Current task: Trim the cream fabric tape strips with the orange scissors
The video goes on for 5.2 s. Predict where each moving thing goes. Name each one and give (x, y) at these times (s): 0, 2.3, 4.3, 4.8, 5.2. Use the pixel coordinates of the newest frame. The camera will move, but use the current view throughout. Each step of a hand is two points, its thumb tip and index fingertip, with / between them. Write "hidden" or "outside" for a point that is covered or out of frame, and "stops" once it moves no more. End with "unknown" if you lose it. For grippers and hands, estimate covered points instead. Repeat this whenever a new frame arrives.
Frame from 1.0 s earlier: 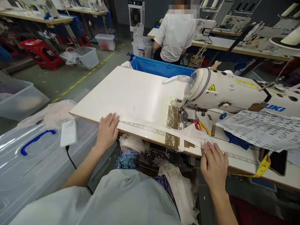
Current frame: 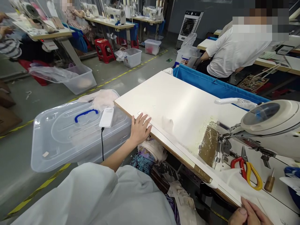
cream fabric strip: (185, 154) (202, 160) hidden hidden hidden
cream fabric strip: hidden hidden (194, 193) (188, 189) (182, 185)
left hand: (151, 126)/(151, 119) (161, 135)/(168, 126) (197, 191)/(187, 191) (180, 168)/(177, 167) (154, 158)/(150, 159)
right hand: (241, 205)/(247, 194) (249, 208)/(258, 199) unknown

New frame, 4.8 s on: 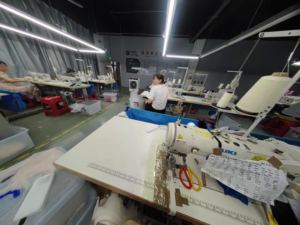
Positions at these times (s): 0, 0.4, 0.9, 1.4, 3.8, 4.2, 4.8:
cream fabric strip: outside outside (147, 180) (146, 181) (150, 187) (153, 186) outside
left hand: (141, 213)/(140, 213) (104, 217)/(101, 223) (100, 165)/(108, 161) (110, 180)/(111, 167) unknown

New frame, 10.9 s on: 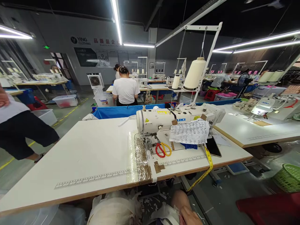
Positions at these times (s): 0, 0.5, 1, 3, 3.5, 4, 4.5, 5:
cream fabric strip: hidden (151, 207) (131, 176) (123, 174) (133, 170) (138, 166) (131, 205) hidden

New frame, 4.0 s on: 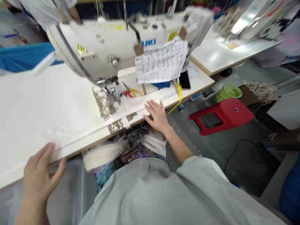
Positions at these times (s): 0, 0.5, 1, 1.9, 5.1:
cream fabric strip: (103, 124) (114, 149) hidden hidden hidden
cream fabric strip: hidden hidden (151, 142) (81, 119) (103, 128)
left hand: (67, 160)/(62, 144) (76, 172)/(73, 165) (139, 151)/(143, 152) outside (67, 157)/(52, 145)
right hand: (145, 115)/(145, 107) (151, 134)/(151, 132) (157, 141)/(157, 145) (148, 101)/(141, 95) (143, 117)/(141, 108)

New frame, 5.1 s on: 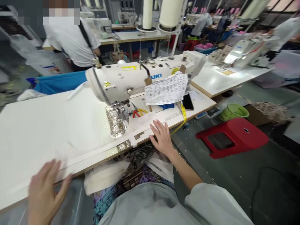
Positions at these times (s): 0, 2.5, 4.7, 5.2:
cream fabric strip: hidden (112, 197) hidden (56, 183)
left hand: (75, 175)/(67, 161) (91, 191)/(100, 178) unknown
right hand: (150, 136)/(148, 127) (126, 205)/(123, 201) unknown

